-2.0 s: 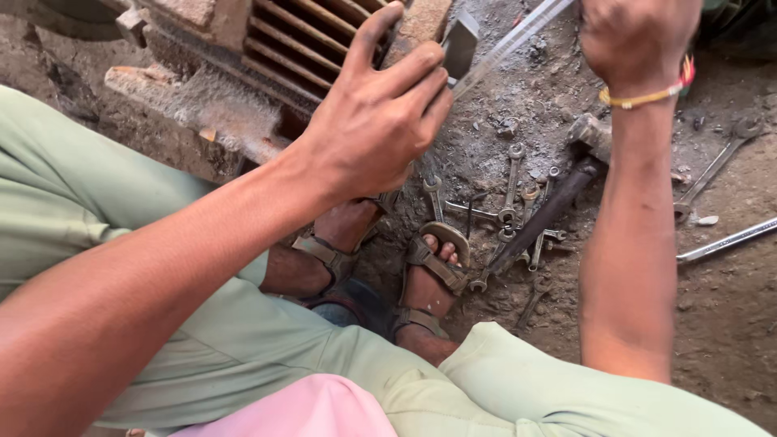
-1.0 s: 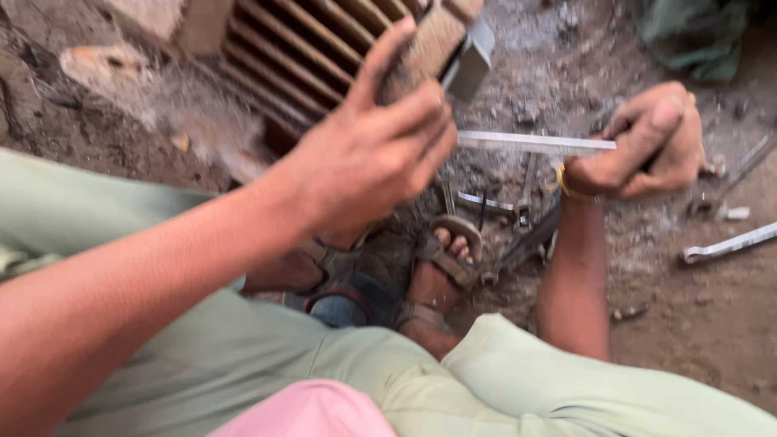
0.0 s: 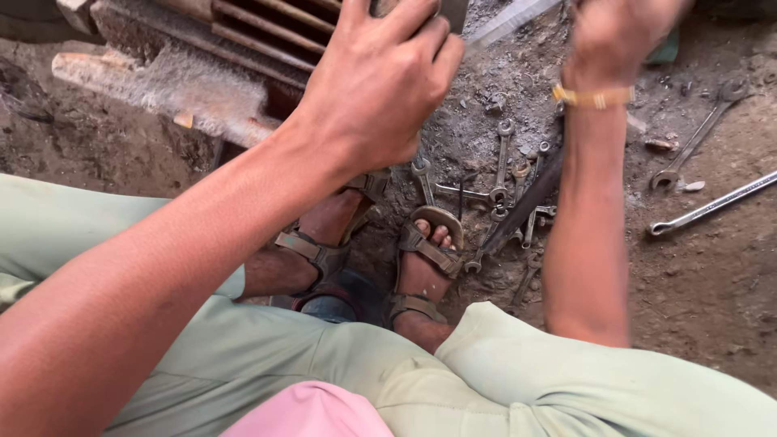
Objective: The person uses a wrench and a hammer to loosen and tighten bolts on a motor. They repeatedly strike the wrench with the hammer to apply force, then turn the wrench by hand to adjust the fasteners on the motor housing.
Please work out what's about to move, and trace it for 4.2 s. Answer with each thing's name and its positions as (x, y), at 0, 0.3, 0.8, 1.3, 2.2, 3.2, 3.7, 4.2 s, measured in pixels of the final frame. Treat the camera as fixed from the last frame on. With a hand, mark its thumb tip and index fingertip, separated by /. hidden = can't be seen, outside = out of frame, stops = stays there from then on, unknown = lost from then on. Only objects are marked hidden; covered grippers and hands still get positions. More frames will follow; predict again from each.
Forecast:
long silver ring wrench: (534, 10) (541, 67) (547, 50) (548, 54) (550, 61) (546, 86) (545, 61) (540, 106)
left hand: (397, 98)/(427, 61) (399, 96)/(416, 73) (401, 97)/(420, 67) (397, 97)/(422, 73) (392, 100)/(420, 78) (404, 100)/(422, 78) (400, 96)/(436, 54) (403, 97)/(441, 49)
right hand: outside (624, 35)/(604, 78) (632, 1)/(604, 46) unknown

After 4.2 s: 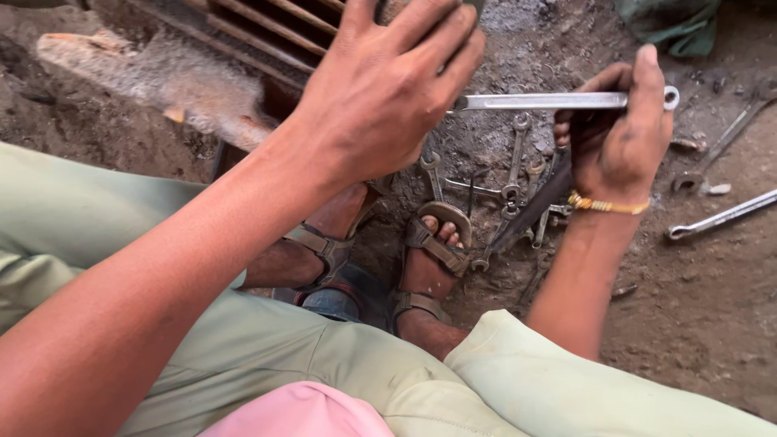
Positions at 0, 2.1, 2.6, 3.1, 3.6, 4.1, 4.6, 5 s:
long silver ring wrench: (561, 101) (508, 144) (526, 134) (477, 148) (480, 131) (482, 139) (502, 123) (520, 110)
left hand: (416, 87)/(459, 36) (427, 92)/(458, 64) (421, 89)/(455, 53) (408, 76)/(457, 44) (424, 88)/(461, 37) (428, 101)/(454, 71) (425, 99)/(442, 67) (438, 89)/(446, 66)
right hand: (656, 61)/(595, 104) (577, 141)/(549, 133) (601, 136)/(555, 144) (493, 166)/(500, 146) (484, 127)/(487, 135) (485, 141)/(490, 143) (513, 86)/(528, 89) (518, 119)/(534, 114)

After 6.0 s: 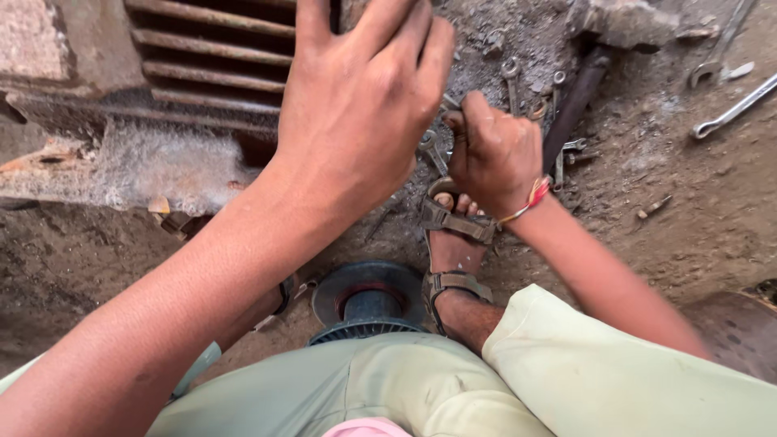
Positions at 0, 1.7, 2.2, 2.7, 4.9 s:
long silver ring wrench: (459, 112) outside outside (489, 98) (509, 81)
left hand: (398, 81)/(417, 39) (421, 75)/(418, 36) (403, 55)/(434, 16) (401, 73)/(433, 15) (434, 74)/outside
right hand: (459, 116)/(477, 128) (523, 10)/outside (543, 11)/outside (490, 106)/(505, 124) (507, 82)/(521, 95)

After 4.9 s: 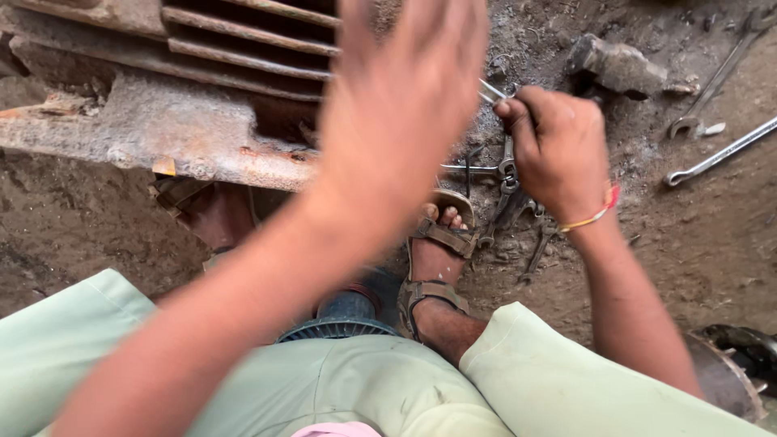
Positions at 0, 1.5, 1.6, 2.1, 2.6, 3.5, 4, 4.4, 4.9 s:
long silver ring wrench: (507, 104) (460, 111) (461, 110) (457, 111) (460, 120) (457, 111) (465, 109) (485, 111) (507, 109)
sledge hammer with dark handle: (590, 97) (590, 97) (590, 97) (588, 110) (585, 142) (501, 209) (527, 204) (586, 187) (626, 163)
left hand: (444, 84)/(479, 13) (457, 155)/(473, 144) (458, 149)/(473, 152) (463, 149)/(479, 182) (465, 150)/(479, 179) (491, 183)/(488, 185) (475, 163)/(490, 183) (510, 147)/(522, 176) (542, 128)/(556, 133)
right hand: (506, 105)/(517, 119) (458, 120)/(454, 136) (460, 125)/(455, 136) (561, 124)/(598, 124) (552, 169)/(575, 154) (501, 214)/(516, 198) (521, 209)/(539, 202) (550, 191)/(577, 162) (578, 173)/(606, 142)

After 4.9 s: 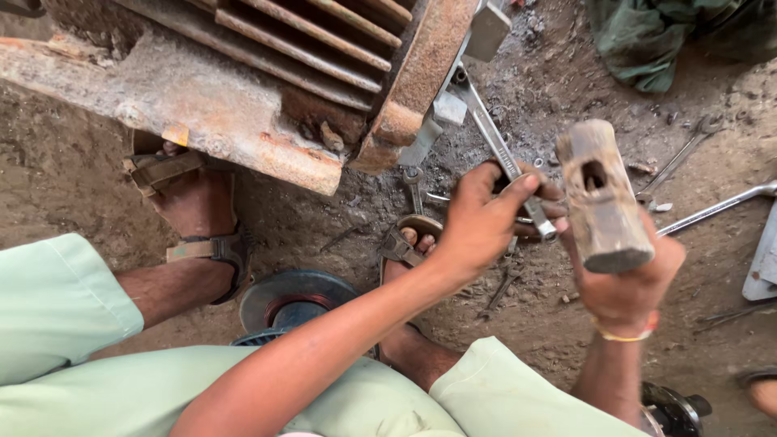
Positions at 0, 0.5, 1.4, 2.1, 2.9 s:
long silver ring wrench: (501, 152) (519, 138) (535, 165) (517, 149) (506, 146)
sledge hammer with dark handle: (605, 218) (607, 154) (580, 142) (644, 158) (609, 156)
left hand: (529, 175)/(540, 182) (558, 167)/(551, 155) (558, 169)/(563, 158) (549, 164)/(556, 170) (527, 200)/(494, 199)
right hand: (557, 221)/(585, 197) (580, 216)/(593, 178) (579, 212)/(594, 171) (566, 211)/(587, 185) (594, 189)/(610, 175)

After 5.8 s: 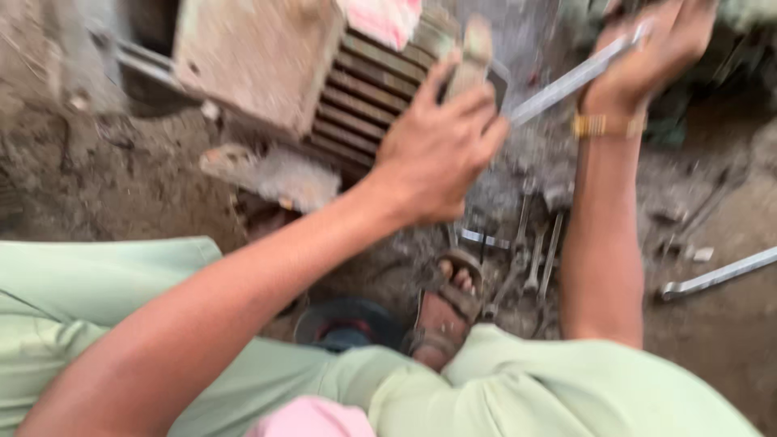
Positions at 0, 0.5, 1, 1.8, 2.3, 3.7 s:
long silver ring wrench: (571, 80) (575, 89) (575, 91) (564, 192) (542, 182) (563, 112)
left hand: (453, 171)/(483, 131) (452, 169)/(483, 129) (451, 159)/(484, 129) (444, 182)/(478, 150) (443, 187)/(473, 153) (454, 183)/(480, 148)
right hand: outside (606, 45)/(592, 57) (611, 68)/(591, 92) (717, 202)/(653, 199) (762, 181)/(734, 143) (627, 47)/(623, 67)

